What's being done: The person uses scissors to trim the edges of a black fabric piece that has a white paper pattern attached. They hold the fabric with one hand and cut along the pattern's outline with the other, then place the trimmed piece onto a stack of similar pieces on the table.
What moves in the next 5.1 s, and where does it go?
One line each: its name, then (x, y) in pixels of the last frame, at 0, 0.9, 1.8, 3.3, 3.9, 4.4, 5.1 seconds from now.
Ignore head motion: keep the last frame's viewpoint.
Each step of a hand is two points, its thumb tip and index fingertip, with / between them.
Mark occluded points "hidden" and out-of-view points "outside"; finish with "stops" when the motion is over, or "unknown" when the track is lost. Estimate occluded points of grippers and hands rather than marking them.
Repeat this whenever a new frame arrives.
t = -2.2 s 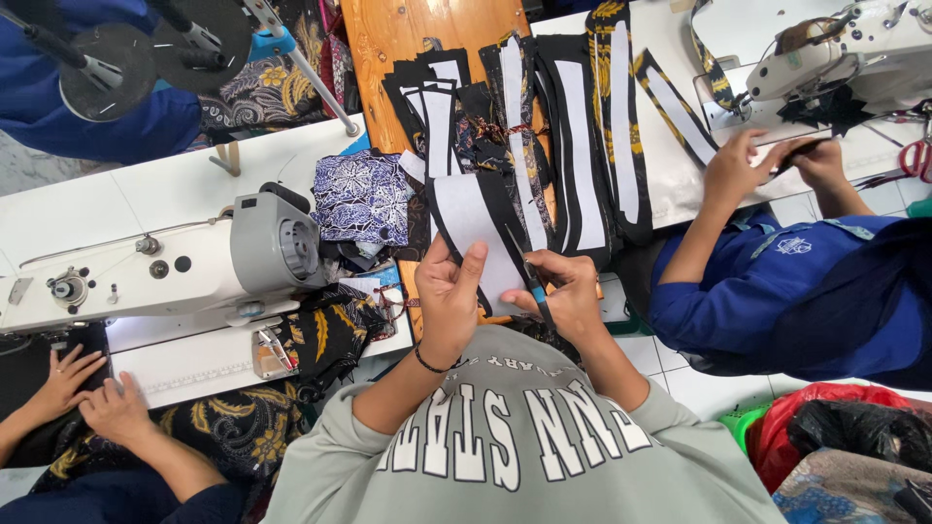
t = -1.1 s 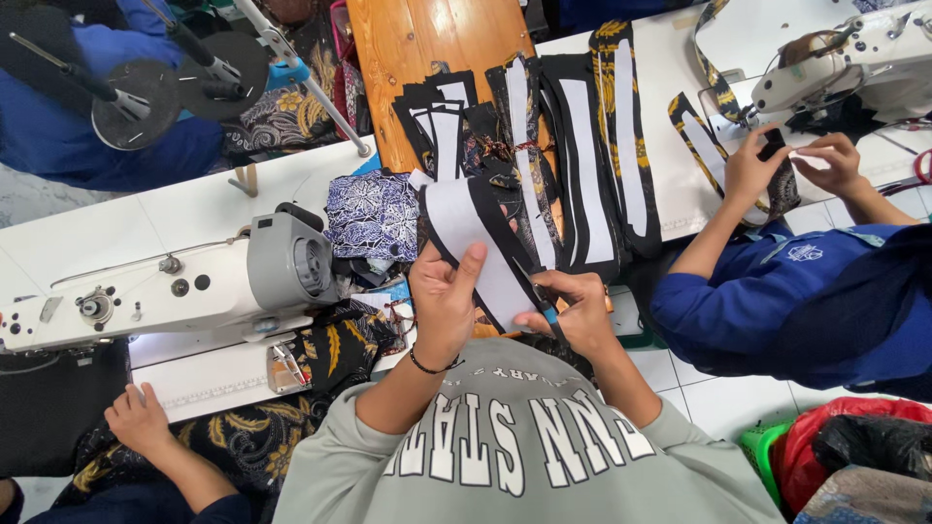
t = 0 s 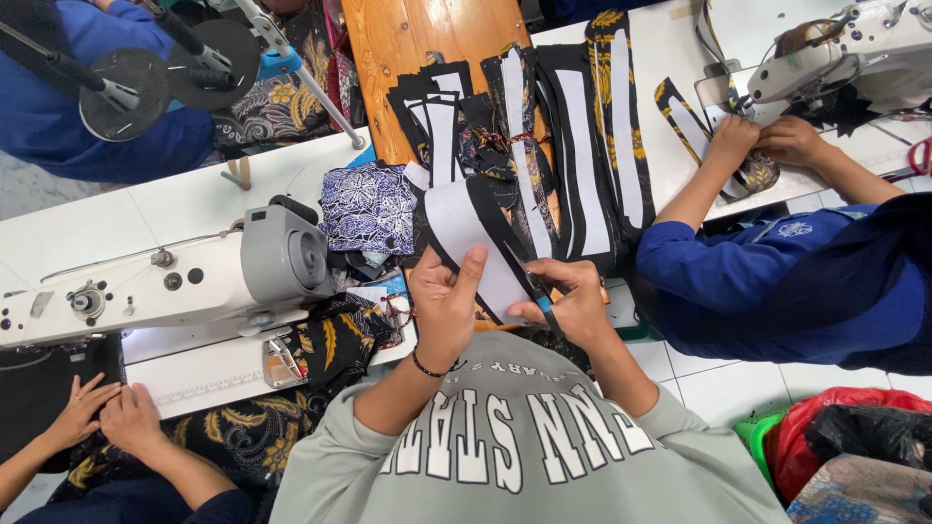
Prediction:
black fabric piece with white pattern: (473, 240) (463, 233) (467, 242) (461, 233) (439, 213) (440, 227) (438, 229)
left hand: (480, 250)/(480, 230) (470, 234)/(480, 206) (477, 251)/(480, 227) (471, 252)/(470, 232) (457, 227)/(463, 198) (452, 237)/(454, 213) (456, 241)/(462, 220)

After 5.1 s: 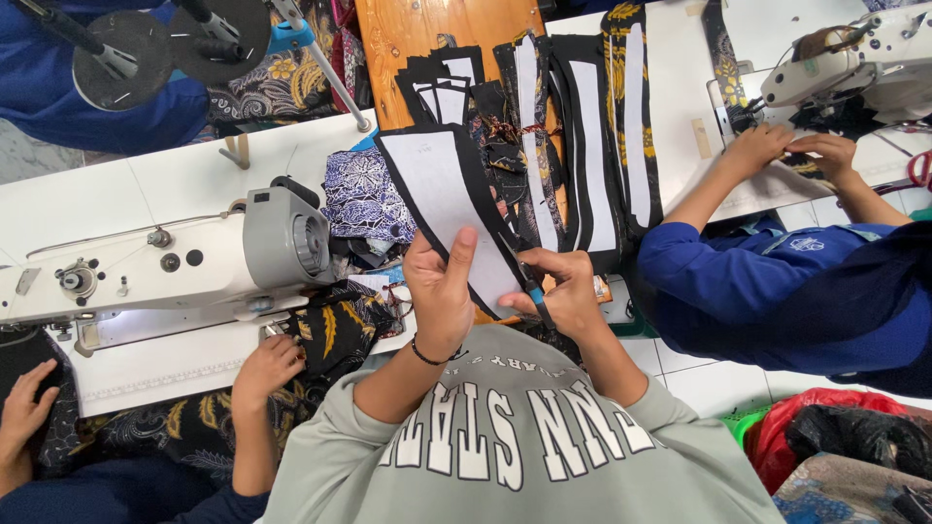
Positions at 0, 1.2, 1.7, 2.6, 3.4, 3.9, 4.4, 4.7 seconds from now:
black fabric piece with white pattern: (451, 215) (456, 207) (449, 212) (467, 220) (468, 227) (468, 231) (475, 240) (480, 243)
left hand: (470, 229)/(476, 207) (467, 225)/(473, 209) (467, 235)/(471, 228) (467, 222)/(470, 204) (474, 235)/(477, 223) (476, 240)/(477, 228) (462, 224)/(468, 208) (467, 230)/(474, 217)

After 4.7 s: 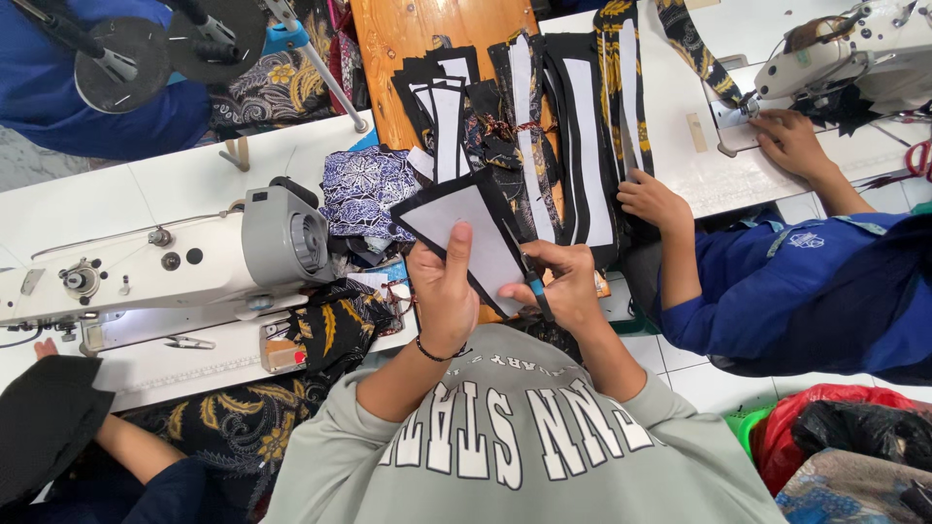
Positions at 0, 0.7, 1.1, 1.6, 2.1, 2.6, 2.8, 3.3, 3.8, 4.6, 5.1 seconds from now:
scissors with blue-wrapped handle: (530, 272) (528, 273) (531, 271) (533, 270) (537, 268) (536, 268) (535, 268) (535, 265) (538, 260) (595, 247) (605, 274)
black fabric piece with white pattern: (473, 245) (472, 248) (476, 249) (479, 249) (486, 251) (489, 252) (490, 253) (492, 256) (496, 256) (407, 243) (356, 174)
left hand: (460, 232)/(467, 219) (456, 229)/(469, 248) (472, 228)/(477, 237) (473, 230)/(473, 245) (485, 236)/(487, 251) (487, 233)/(490, 235) (491, 223)/(495, 200) (493, 230)/(499, 218) (499, 237)/(503, 239) (365, 213)/(388, 185) (329, 95)/(348, 90)
right hand: (500, 292)/(512, 262) (499, 293)/(509, 261) (502, 290)/(513, 257) (501, 289)/(513, 256) (506, 288)/(519, 256) (504, 287)/(522, 257) (503, 286)/(520, 258) (500, 282)/(524, 258) (507, 281)/(527, 257) (560, 264)/(565, 232) (574, 284)/(581, 268)

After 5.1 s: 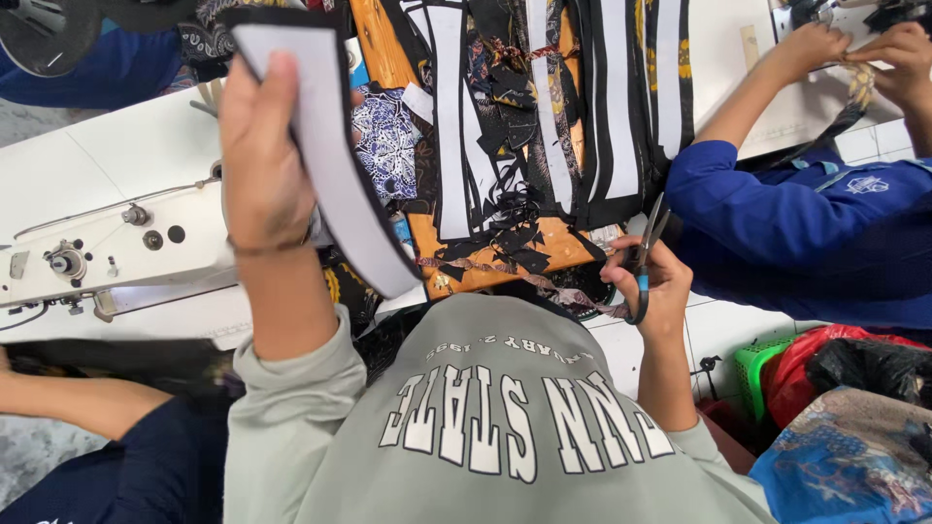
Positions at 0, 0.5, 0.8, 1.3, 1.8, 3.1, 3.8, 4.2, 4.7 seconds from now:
scissors with blue-wrapped handle: (645, 255) (625, 256) (601, 240) (465, 196) (505, 186) (621, 166) (624, 161) (626, 151) (666, 170)
black fabric piece with white pattern: (332, 167) (407, 118) (428, 104) (424, 105) (451, 100) (459, 108) (461, 117) (461, 111) (462, 108)
right hand: (606, 267)/(616, 245) (597, 264)/(609, 247) (571, 252)/(586, 231) (484, 203)/(473, 185) (482, 203)/(486, 194) (613, 188)/(624, 161) (618, 181)/(637, 154) (619, 175)/(639, 148) (647, 186)/(667, 169)

